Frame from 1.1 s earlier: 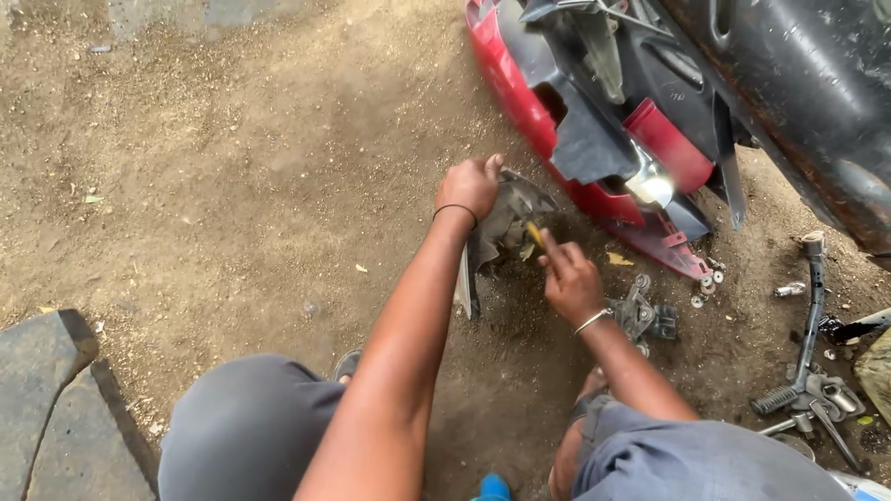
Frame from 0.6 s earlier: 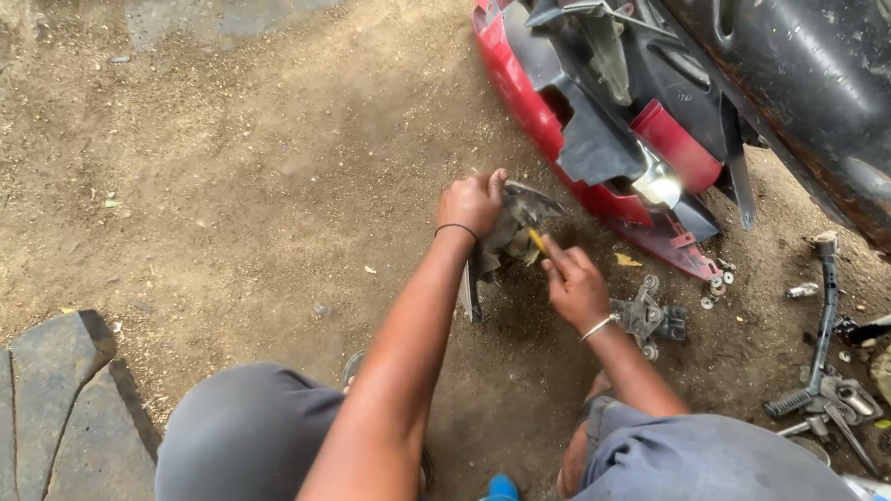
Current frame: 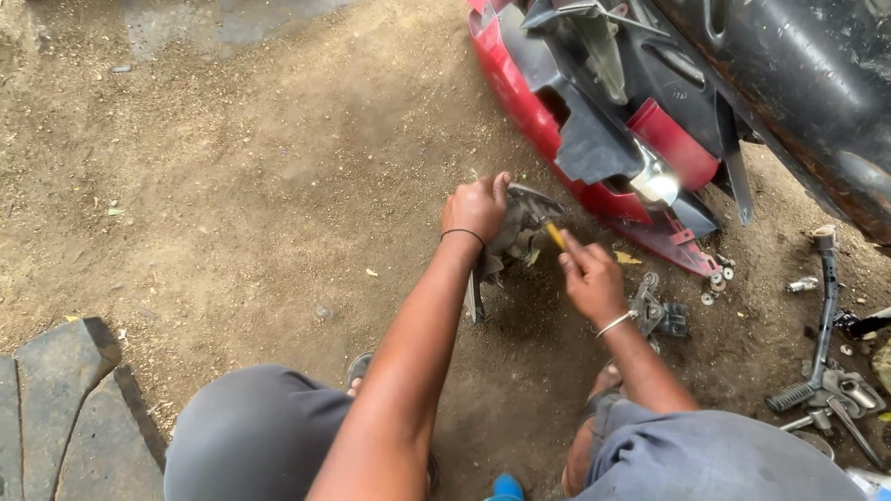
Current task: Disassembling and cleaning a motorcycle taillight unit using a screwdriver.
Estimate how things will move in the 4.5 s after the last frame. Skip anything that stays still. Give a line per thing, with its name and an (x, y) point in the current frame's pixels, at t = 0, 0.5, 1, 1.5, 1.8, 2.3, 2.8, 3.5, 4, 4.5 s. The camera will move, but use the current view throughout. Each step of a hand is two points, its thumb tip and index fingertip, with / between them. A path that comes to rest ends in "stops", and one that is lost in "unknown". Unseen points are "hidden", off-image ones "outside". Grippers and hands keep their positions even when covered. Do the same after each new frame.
left hand: (507, 175)/(498, 191) (508, 175)/(498, 191) (510, 176)/(502, 186) (512, 179)/(500, 196) (517, 175)/(503, 194) (517, 180)/(498, 200) (512, 181)/(494, 200) (509, 178)/(492, 202) (511, 181)/(492, 203) (487, 165)/(469, 191)

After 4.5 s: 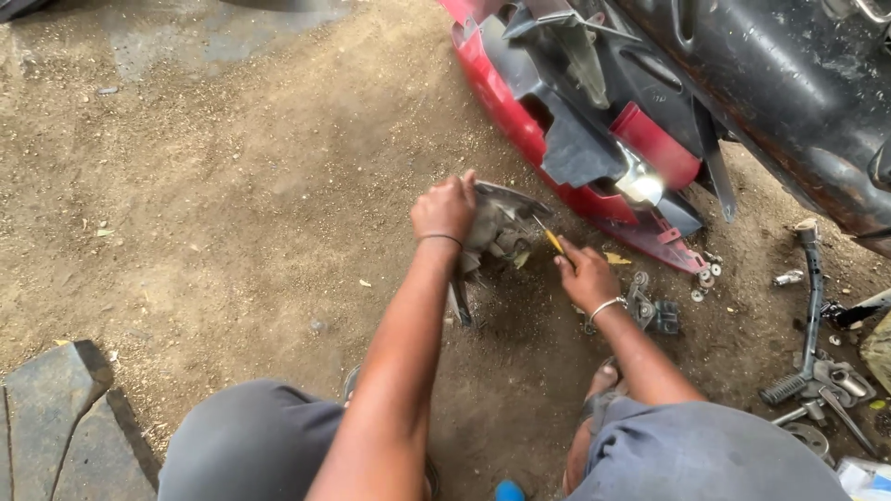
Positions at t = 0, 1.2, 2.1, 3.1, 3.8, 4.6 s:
yellow-handled screwdriver: (554, 242) (540, 238) (546, 233) (531, 241) (524, 239) (542, 228)
left hand: (473, 173)/(457, 199) (457, 162)/(441, 174) (487, 189)/(454, 178) stops
right hand: (555, 258)/(557, 236) (542, 258)/(544, 236) (545, 251)/(547, 234) (536, 249)/(537, 231) (536, 246)/(534, 232) (548, 249)/(550, 232)

